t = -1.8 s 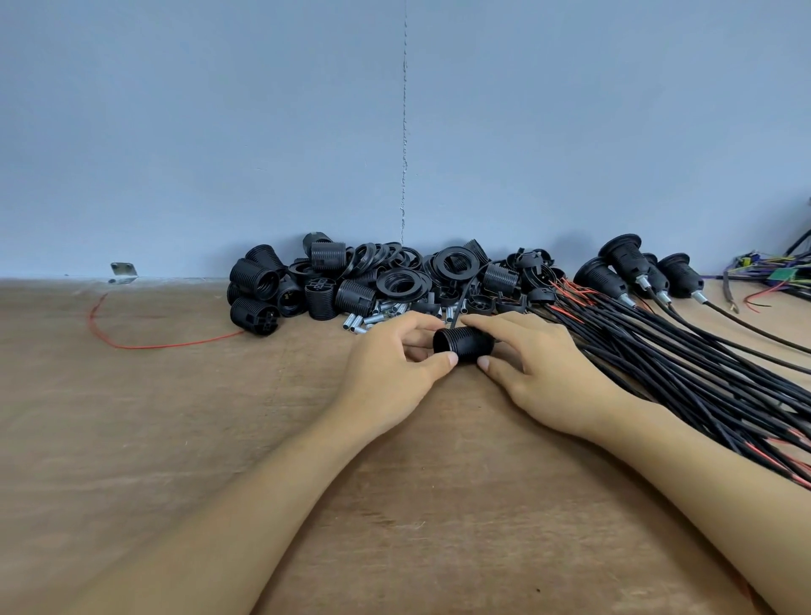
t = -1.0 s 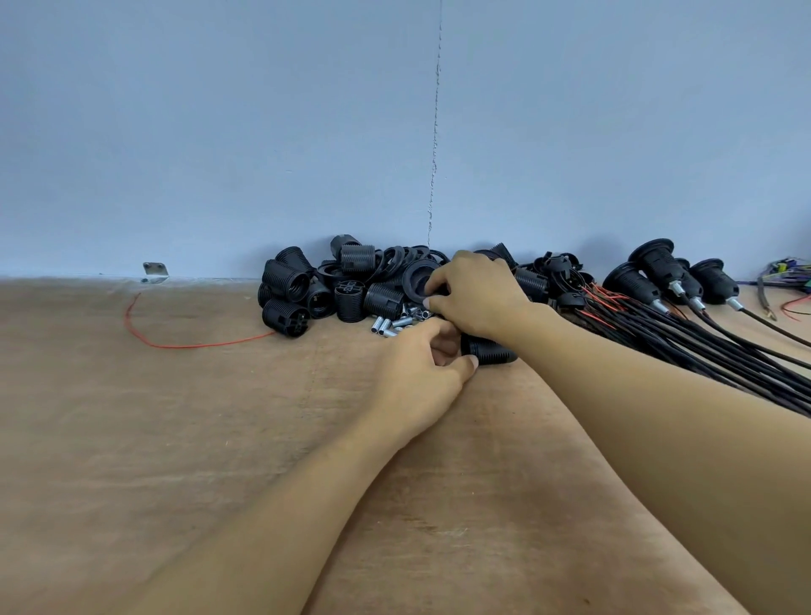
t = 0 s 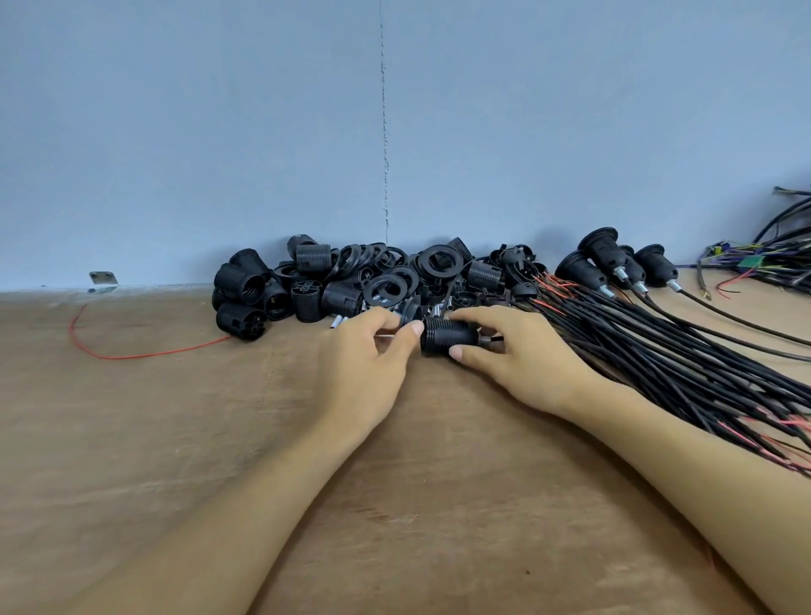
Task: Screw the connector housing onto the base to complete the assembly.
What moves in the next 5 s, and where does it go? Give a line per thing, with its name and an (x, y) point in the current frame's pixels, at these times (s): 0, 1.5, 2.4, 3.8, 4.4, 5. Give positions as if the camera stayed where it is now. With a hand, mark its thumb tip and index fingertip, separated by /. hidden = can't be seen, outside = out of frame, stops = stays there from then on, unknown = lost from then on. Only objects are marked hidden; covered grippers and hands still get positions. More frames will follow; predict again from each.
black plastic ring: (409, 328) (429, 316) (434, 313) (425, 333) stops
left hand: (413, 321)/(408, 335) (422, 329)/(450, 308) (415, 346)/(428, 298) (408, 352)/(444, 307) (400, 361)/(450, 311) (395, 367)/(457, 323)
right hand: (453, 350)/(446, 311) (466, 316)/(452, 327) (473, 316)/(458, 313) (462, 335)/(449, 324) (464, 330)/(452, 321) (466, 328)/(453, 317)

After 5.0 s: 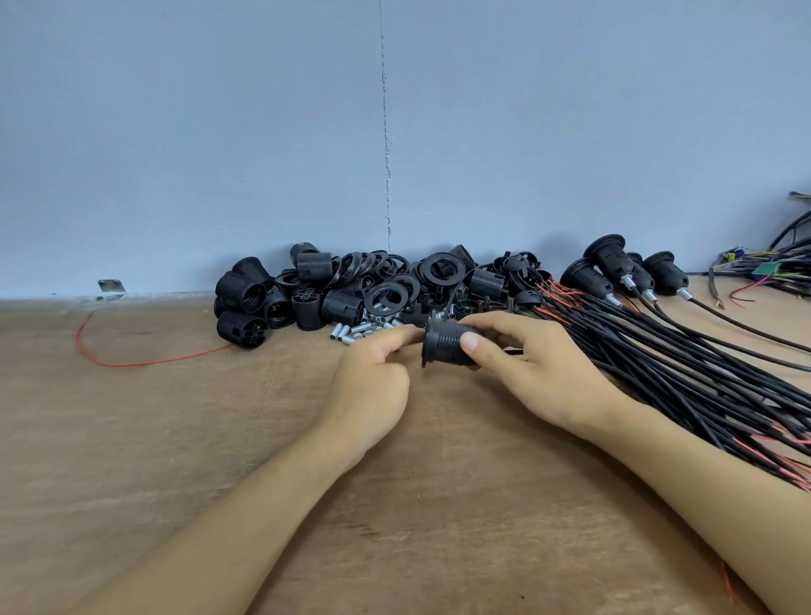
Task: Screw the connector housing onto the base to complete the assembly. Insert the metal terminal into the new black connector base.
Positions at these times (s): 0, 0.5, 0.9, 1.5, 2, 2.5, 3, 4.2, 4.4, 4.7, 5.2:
black threaded connector housing with cable: (451, 342) (469, 310) (468, 213) (561, 263) (556, 272) stops
black plastic ring: (427, 340) (443, 308) (442, 212) (551, 259) (544, 261) stops
silver threaded metal tube: hidden hidden hidden hidden hidden (368, 340) (375, 349) (435, 373) (438, 373) (438, 355) (442, 351)
small silver nut: hidden hidden hidden hidden hidden hidden (421, 336) (441, 373) (445, 375) (442, 357) (445, 351)
left hand: (393, 377)/(455, 333) (394, 376)/(441, 347) (396, 380)/(443, 361) (400, 377)/(446, 363) (401, 370)/(428, 354) (363, 362)/(375, 336) (379, 359)/(394, 344) (436, 372)/(447, 362) (436, 361)/(448, 366) (433, 340)/(445, 345) (442, 350)/(438, 340)
right hand: (465, 338)/(452, 327) (475, 316)/(478, 284) (474, 222)/(484, 195) (553, 274)/(571, 253) (455, 311)/(454, 293) (429, 327)/(433, 315) (427, 337)/(422, 328) (443, 376)/(446, 363) (445, 374)/(446, 374) (440, 361)/(438, 355) (447, 351)/(445, 358)

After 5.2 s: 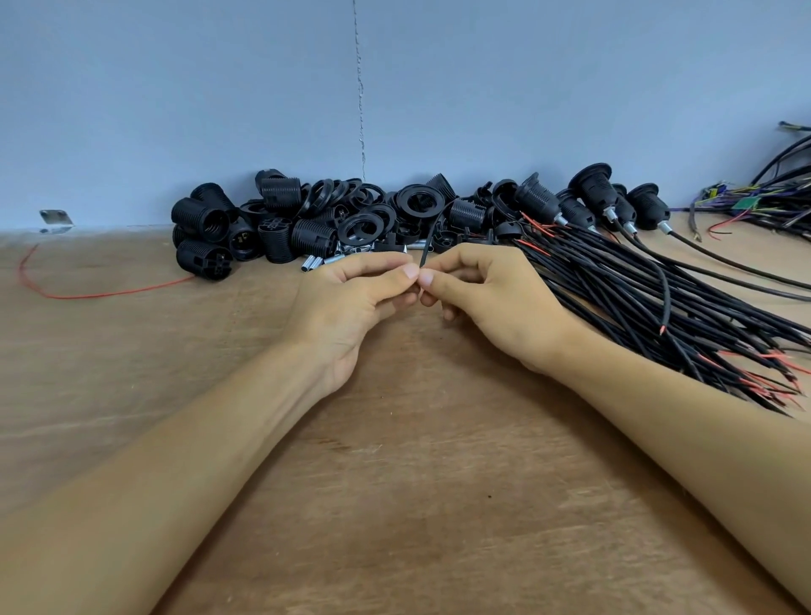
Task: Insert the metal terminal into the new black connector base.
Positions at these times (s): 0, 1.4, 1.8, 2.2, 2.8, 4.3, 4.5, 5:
silver threaded metal tube: (417, 275) (424, 270) (416, 272) (416, 275) (424, 275) (430, 273) (430, 280) (430, 263)
left hand: (417, 273)/(413, 264) (414, 268)/(416, 262) (413, 268)/(415, 261) (413, 270)/(412, 264) (415, 271)/(414, 266) (427, 269)/(423, 239) (424, 271)/(423, 259) (416, 284)/(402, 231)
right hand: (423, 275)/(420, 283) (427, 251)/(431, 297) (424, 269)/(427, 272) (422, 266)/(427, 281) (420, 272)/(425, 282) (431, 276)/(427, 286) (430, 282)/(426, 280) (436, 268)/(437, 267)

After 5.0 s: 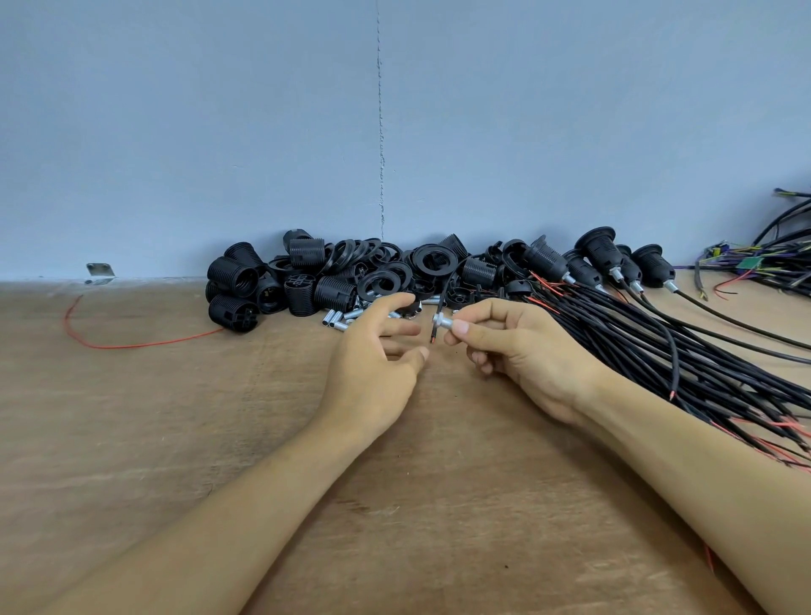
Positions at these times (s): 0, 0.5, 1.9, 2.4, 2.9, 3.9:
silver threaded metal tube: (445, 323) (447, 329) hidden hidden (492, 283) (449, 331)
small silver nut: (437, 321) (441, 328) hidden hidden (488, 283) (450, 330)
black round connector base cap: hidden hidden (488, 300) (473, 308) (471, 337) (419, 344)
left hand: (431, 342)/(419, 293) (437, 333)/(426, 308) (433, 356)/(446, 348) (434, 356)/(448, 352) (436, 355)/(446, 337) (441, 364)/(436, 329)
right hand: (451, 328)/(451, 327) (450, 332)/(450, 330) (505, 300)/(492, 268) (492, 317)/(487, 273) (486, 290)/(478, 271) (458, 322)/(454, 322)

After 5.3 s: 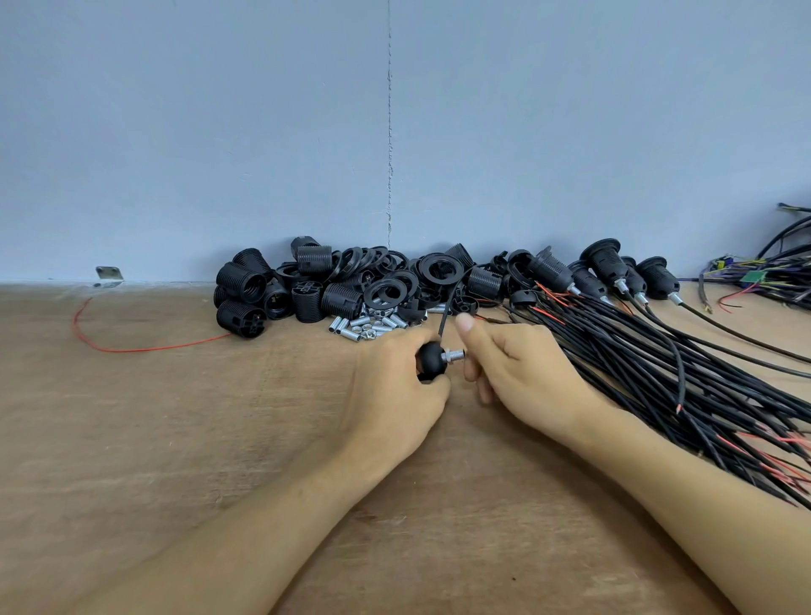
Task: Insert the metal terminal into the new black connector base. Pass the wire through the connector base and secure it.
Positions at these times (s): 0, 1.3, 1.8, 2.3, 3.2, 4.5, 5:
black round connector base cap: (431, 360) (429, 360) (430, 361) (431, 360) (443, 349) (453, 348) (437, 353)
left hand: (436, 374)/(440, 359) (434, 375)/(442, 358) (435, 377)/(442, 359) (445, 372)/(441, 345) (474, 351)/(466, 343) (474, 360)/(462, 325) (465, 365)/(448, 343)
right hand: (459, 320)/(467, 369) (455, 325)/(468, 371) (453, 343)/(458, 359) (451, 351)/(449, 361) (464, 321)/(478, 366) (465, 313)/(485, 366) (571, 339)/(567, 313)

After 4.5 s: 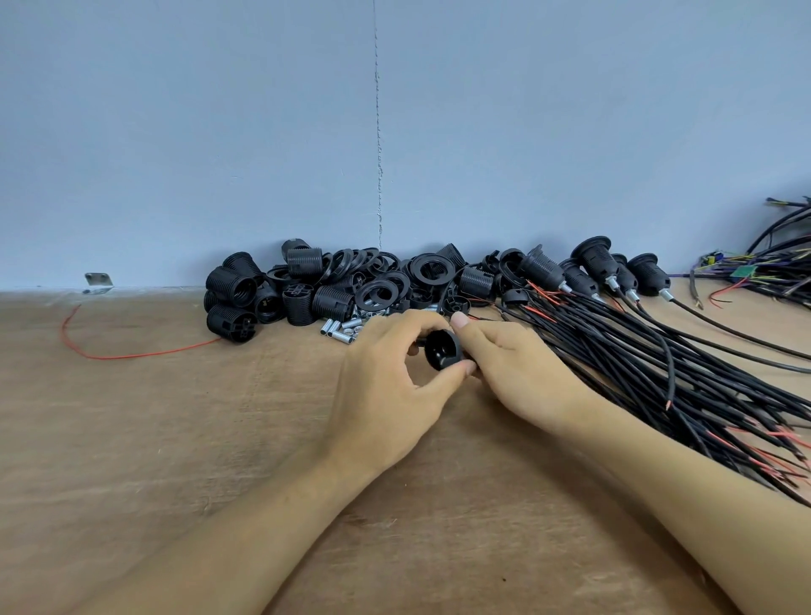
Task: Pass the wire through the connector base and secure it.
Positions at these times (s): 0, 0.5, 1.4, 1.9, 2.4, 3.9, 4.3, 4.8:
silver threaded metal tube: hidden hidden hidden (394, 368) hidden hidden hidden (464, 370)
black round connector base cap: (442, 349) (428, 354) (416, 355) (423, 359) (430, 362) (433, 362) (447, 356) (461, 345)
black cable with stripped red and black ends: hidden (542, 339) (509, 323) (437, 352) (532, 253) (533, 249) (525, 247) (470, 288)
left hand: (464, 361)/(451, 326) (455, 366)/(438, 344) (436, 355)/(448, 353) (396, 312)/(400, 343) (450, 374)/(441, 336) (477, 369)/(452, 336) (487, 368)/(473, 339) (493, 321)/(498, 330)
right hand: (455, 314)/(476, 367) (562, 338)/(558, 312) (498, 328)/(466, 285) (441, 350)/(435, 343) (509, 274)/(502, 286) (493, 272)/(495, 289) (498, 270)/(489, 285) (466, 296)/(449, 316)

